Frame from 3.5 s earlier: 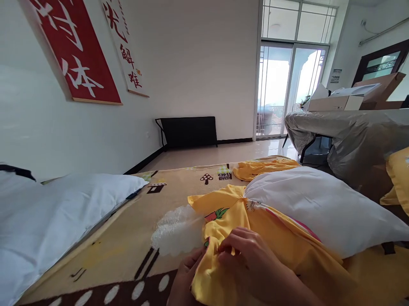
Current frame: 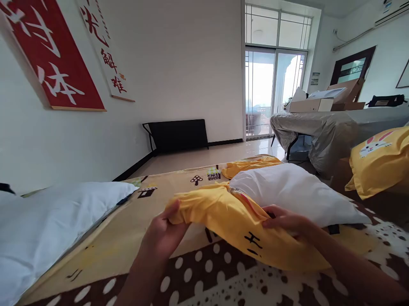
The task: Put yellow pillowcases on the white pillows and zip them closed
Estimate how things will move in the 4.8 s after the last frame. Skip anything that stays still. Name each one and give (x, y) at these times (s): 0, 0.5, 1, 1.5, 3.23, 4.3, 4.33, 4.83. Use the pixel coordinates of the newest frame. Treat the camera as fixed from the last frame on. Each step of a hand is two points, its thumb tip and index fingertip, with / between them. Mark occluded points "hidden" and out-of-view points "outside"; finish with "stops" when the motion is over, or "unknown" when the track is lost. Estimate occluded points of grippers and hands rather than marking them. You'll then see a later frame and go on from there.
yellow rabbit-print pillowcase: (240, 223) (239, 239) (237, 232) (236, 237) (236, 239) (214, 254) (213, 255) (188, 240)
white pillow: (293, 196) (291, 202) (288, 202) (286, 202) (281, 201) (284, 209) (284, 209) (287, 212)
left hand: (177, 205)/(185, 193) (172, 269)/(170, 265) (172, 209)/(173, 209) (180, 253)/(175, 254) (166, 253)/(160, 261) (153, 259)/(148, 257) (153, 259)/(148, 257) (165, 197)/(175, 194)
right hand: (265, 220)/(256, 215) (270, 234)/(260, 229) (298, 251)/(290, 244) (264, 226)/(260, 224) (260, 215)/(262, 217) (229, 196)/(231, 192) (229, 196)/(231, 192) (233, 203)/(229, 194)

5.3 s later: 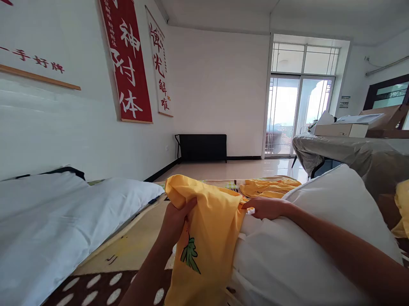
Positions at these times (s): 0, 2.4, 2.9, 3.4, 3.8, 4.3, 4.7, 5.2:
yellow rabbit-print pillowcase: (208, 242) (189, 245) (207, 237) (236, 207) (241, 218) (256, 219) (258, 223) (247, 231)
white pillow: (313, 247) (322, 265) (343, 265) (355, 213) (334, 214) (328, 226) (318, 228) (315, 225)
right hand: (253, 215)/(238, 214) (255, 213)/(254, 204) (309, 213)/(298, 209) (308, 172)/(301, 168) (279, 188)/(262, 170) (209, 221)/(211, 208) (217, 211)/(215, 213) (219, 213)/(215, 211)

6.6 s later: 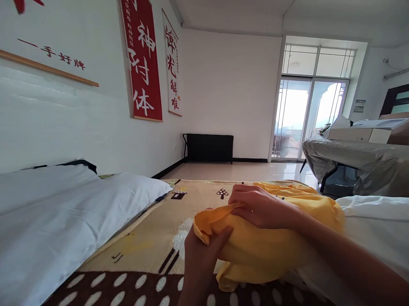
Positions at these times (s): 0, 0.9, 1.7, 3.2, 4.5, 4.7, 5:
yellow rabbit-print pillowcase: (268, 243) (275, 240) (270, 244) (274, 244) (281, 228) stops
white pillow: (364, 242) (384, 245) (373, 244) (365, 240) (365, 240) (366, 239) (370, 240)
left hand: (227, 223)/(215, 218) (236, 227)/(228, 227) (223, 221)/(212, 212) (215, 222)/(212, 216) unknown
right hand: (233, 212)/(232, 214) (253, 202)/(261, 205) (242, 213)/(245, 218) (225, 207)/(226, 217) (216, 229)/(220, 236) (215, 229)/(215, 232) (217, 223)/(216, 226)

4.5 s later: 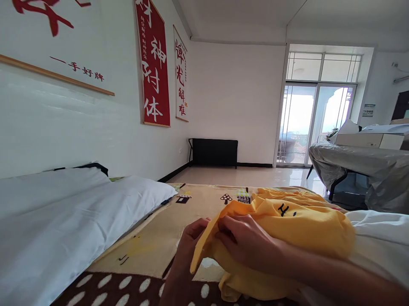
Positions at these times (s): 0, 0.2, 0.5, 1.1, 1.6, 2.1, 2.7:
yellow rabbit-print pillowcase: (284, 236) (285, 234) (284, 235) (284, 241) (277, 250) (274, 245) (276, 252)
right hand: (219, 235)/(223, 242) (219, 234)/(219, 238) (220, 229)/(220, 232) (230, 235)/(235, 241) (225, 217)/(220, 219) (230, 223)/(235, 224) (211, 222)/(216, 224)

